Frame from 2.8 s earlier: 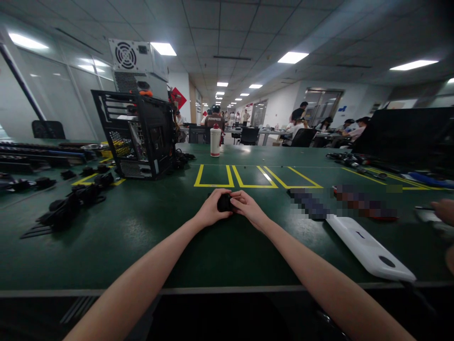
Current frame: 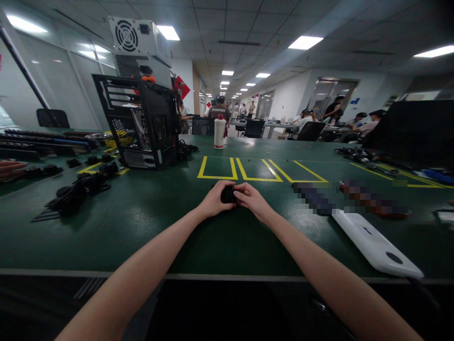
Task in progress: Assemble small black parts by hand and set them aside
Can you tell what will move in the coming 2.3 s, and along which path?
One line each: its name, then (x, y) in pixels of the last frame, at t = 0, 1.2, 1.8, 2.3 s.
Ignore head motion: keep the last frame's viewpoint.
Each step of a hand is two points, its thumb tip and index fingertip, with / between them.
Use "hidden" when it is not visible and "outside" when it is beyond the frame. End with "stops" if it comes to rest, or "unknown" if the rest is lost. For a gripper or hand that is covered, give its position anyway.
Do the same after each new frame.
small black plastic part: (228, 194) (217, 194) (205, 191) (204, 192)
left hand: (234, 206)/(236, 185) (224, 204)/(225, 184) (211, 203)/(213, 183) (209, 203)/(211, 181)
right hand: (235, 194)/(236, 190) (225, 198)/(225, 188) (213, 189)/(213, 185) (212, 189)/(212, 185)

